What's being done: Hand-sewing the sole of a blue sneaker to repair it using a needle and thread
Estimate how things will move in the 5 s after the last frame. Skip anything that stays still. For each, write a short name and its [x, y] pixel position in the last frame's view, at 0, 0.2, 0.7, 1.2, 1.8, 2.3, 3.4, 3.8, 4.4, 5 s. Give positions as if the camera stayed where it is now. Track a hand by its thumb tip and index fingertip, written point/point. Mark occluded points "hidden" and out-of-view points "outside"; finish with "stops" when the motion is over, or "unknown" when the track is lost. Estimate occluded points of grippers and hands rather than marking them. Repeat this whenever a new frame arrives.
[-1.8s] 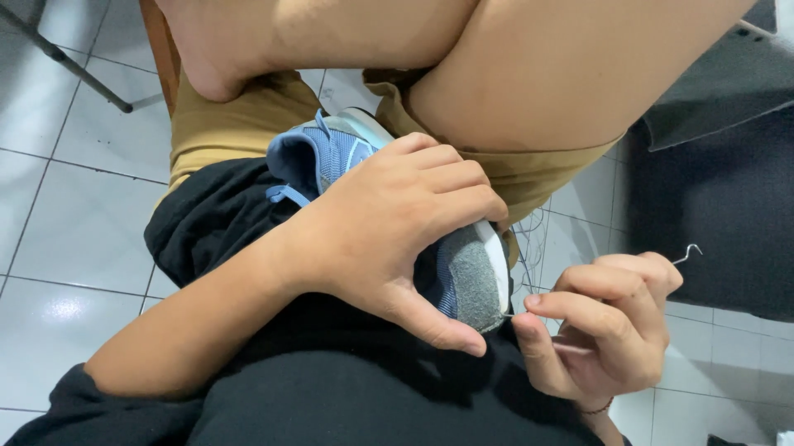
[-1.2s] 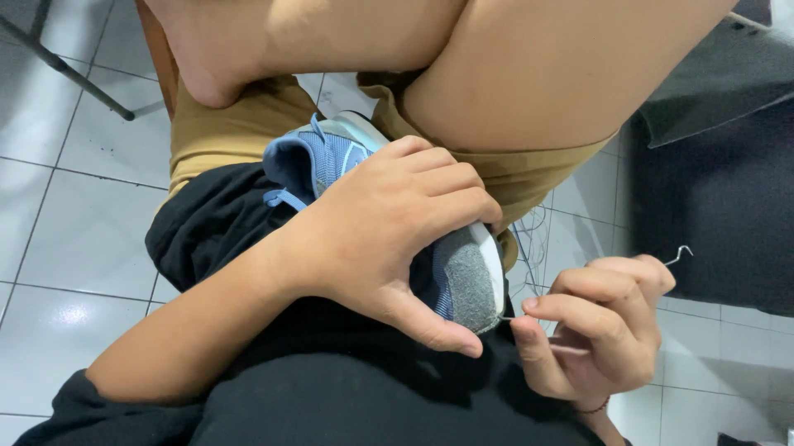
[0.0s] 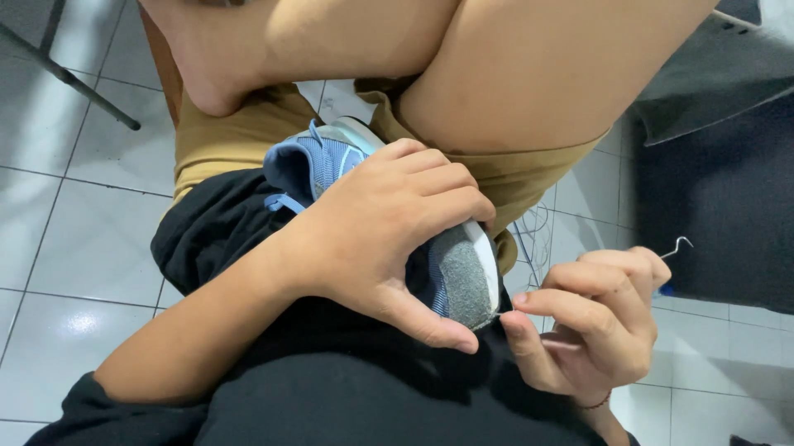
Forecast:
metal double-ended hook needle: [592, 284] [596, 282] [597, 283] [588, 291] [589, 290] [589, 285] [581, 294] [575, 294] stops
right hand: [512, 311]/[524, 298] [524, 313]/[535, 297] [521, 309]/[532, 297] [513, 328]/[525, 307] [516, 319]/[528, 302] [515, 309]/[526, 294] [507, 331]/[519, 308] stops

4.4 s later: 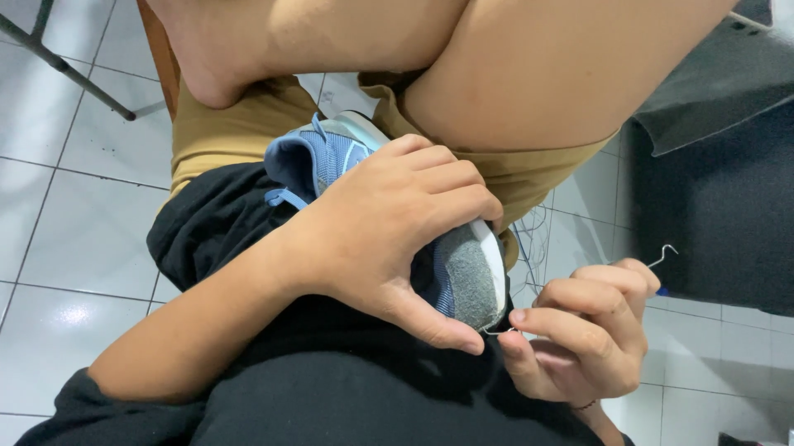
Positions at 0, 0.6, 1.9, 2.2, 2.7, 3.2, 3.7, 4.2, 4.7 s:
metal double-ended hook needle: [582, 296] [579, 295] [581, 295] [590, 293] [595, 290] [593, 286] [601, 286] [602, 282] [604, 279]
right hand: [509, 336]/[518, 313] [508, 332]/[519, 311] [508, 333]/[521, 310] [509, 329]/[523, 306] [523, 322]/[533, 304] [517, 306]/[529, 296] [517, 304]/[531, 297] [511, 300]/[527, 296] [512, 298]/[527, 297]

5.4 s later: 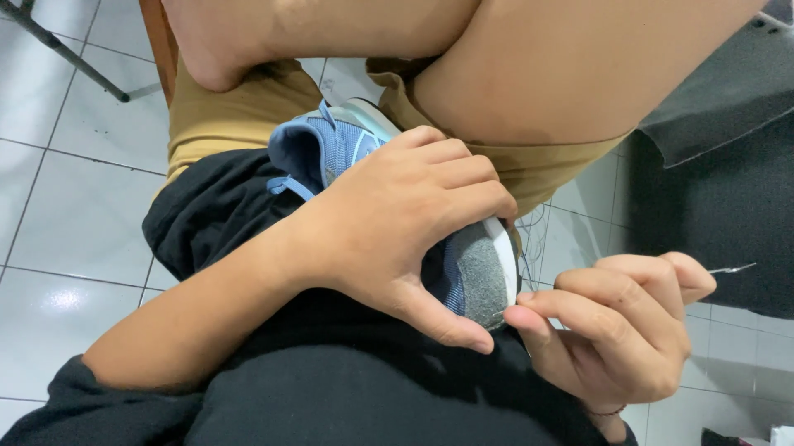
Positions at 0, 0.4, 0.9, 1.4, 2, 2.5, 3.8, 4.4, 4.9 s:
metal double-ended hook needle: [630, 286] [633, 290] [638, 292] [641, 295] [642, 297] [642, 298] [641, 298] [632, 294] [636, 289]
right hand: [512, 306]/[530, 299] [514, 304]/[530, 299] [516, 301]/[534, 299] [516, 305]/[532, 306] [518, 313]/[534, 309] [515, 310]/[533, 308] [517, 321]/[533, 311] [525, 329]/[538, 306] [527, 318]/[543, 298]

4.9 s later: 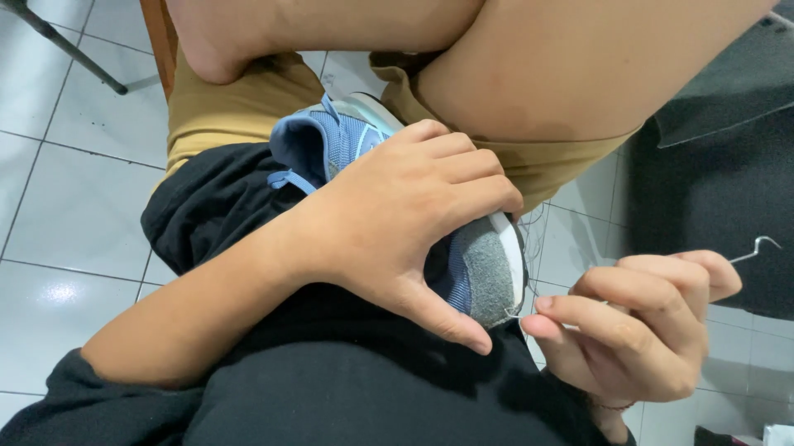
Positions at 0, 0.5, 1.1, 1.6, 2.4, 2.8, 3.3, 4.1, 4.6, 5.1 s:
metal double-ended hook needle: [641, 286] [628, 287] [635, 284] [635, 284] [635, 287] [632, 284] [636, 282] [629, 270] [605, 272] [603, 273]
left hand: [489, 360]/[503, 220] [490, 361]/[502, 220] [489, 358]/[501, 218] [491, 358]/[502, 218] [488, 359]/[503, 220] [490, 359]/[502, 221] [491, 358]/[502, 218] [491, 357]/[501, 216] [508, 334]/[504, 221] [508, 343]/[495, 227]
right hand: [531, 314]/[547, 295] [518, 326]/[533, 301] [530, 313]/[547, 297] [534, 314]/[547, 295] [528, 316]/[544, 298] [524, 320]/[542, 298] [529, 309]/[546, 295] [570, 289]/[571, 280] [577, 288]/[568, 266] [577, 292]/[568, 269]

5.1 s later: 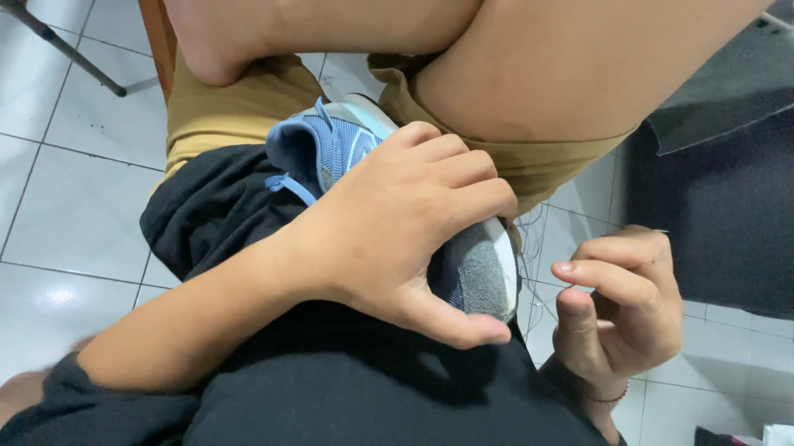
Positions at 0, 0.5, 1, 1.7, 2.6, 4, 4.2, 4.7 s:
blue sneaker: [401, 208] [403, 209] [388, 205] [378, 203] [375, 200] [336, 218] [329, 206] [332, 280]
metal double-ended hook needle: [600, 273] [597, 277] [575, 290] [565, 278] [561, 284] [551, 275] [550, 269] [561, 295]
left hand: [506, 343]/[493, 228] [516, 272]/[495, 220] [464, 189]/[455, 175] [452, 180]/[447, 167] [448, 179]/[444, 166] [483, 231]/[430, 204] [477, 335]/[432, 186] outside/[470, 257]
right hand: [574, 292]/[565, 269] [557, 309]/[557, 277] [547, 286]/[530, 311] [542, 275]/[507, 302] [535, 285]/[501, 305] [532, 274]/[529, 280] [533, 265]/[532, 273] [558, 298]/[549, 306]

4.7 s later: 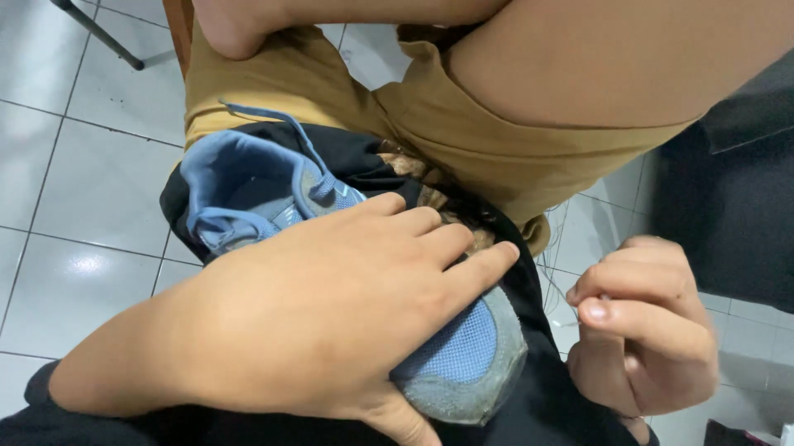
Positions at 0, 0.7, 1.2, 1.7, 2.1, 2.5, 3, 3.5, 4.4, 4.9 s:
blue sneaker: [354, 273] [356, 256] stops
metal double-ended hook needle: [605, 300] [587, 307] [586, 303] [588, 301] [589, 301] [589, 303] [589, 299] [588, 299] [591, 298] [600, 292]
left hand: outside/[504, 254] [485, 423]/[452, 287] [484, 418]/[454, 283] [484, 420]/[451, 284] [485, 418]/[452, 286] [487, 418]/[448, 286] [484, 417]/[449, 285] stops
right hand: [602, 304]/[590, 310] [555, 339]/[537, 341] [554, 341]/[533, 342] [550, 333]/[532, 343] [551, 333]/[532, 344] [562, 343]/[536, 349] [551, 332]/[528, 340] [550, 333]/[530, 341] [554, 331]/[530, 335] [557, 325]/[537, 329]

